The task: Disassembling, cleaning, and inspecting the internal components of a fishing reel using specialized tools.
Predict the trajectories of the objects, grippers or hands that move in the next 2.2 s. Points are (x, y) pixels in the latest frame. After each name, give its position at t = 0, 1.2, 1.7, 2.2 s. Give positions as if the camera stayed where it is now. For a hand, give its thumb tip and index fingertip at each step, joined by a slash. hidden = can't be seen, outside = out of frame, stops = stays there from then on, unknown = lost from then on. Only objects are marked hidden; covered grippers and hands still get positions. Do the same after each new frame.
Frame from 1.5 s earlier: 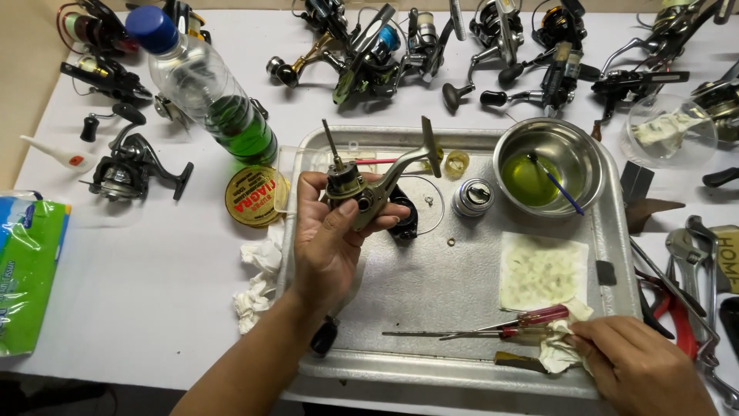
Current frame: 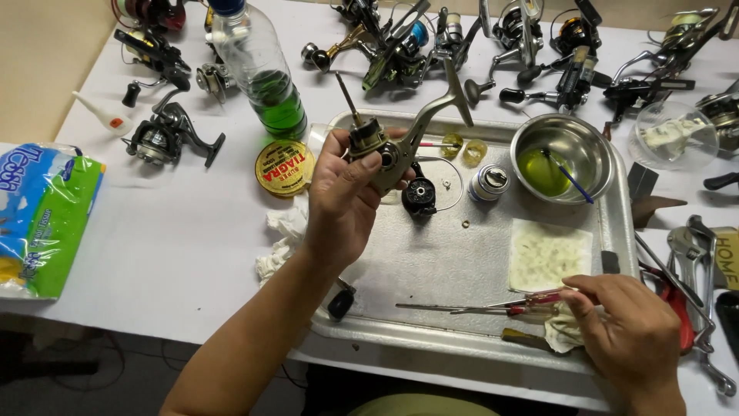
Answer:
olive-silver fishing reel body: (390, 153) (467, 320) (503, 294) (495, 296)
left hand: (375, 159)/(370, 136) (449, 325)/(442, 301) (344, 256)/(324, 237) (340, 262)/(328, 232)
right hand: (563, 296)/(568, 285) (568, 316)/(518, 305) (595, 298)/(575, 307) (586, 310)/(562, 312)

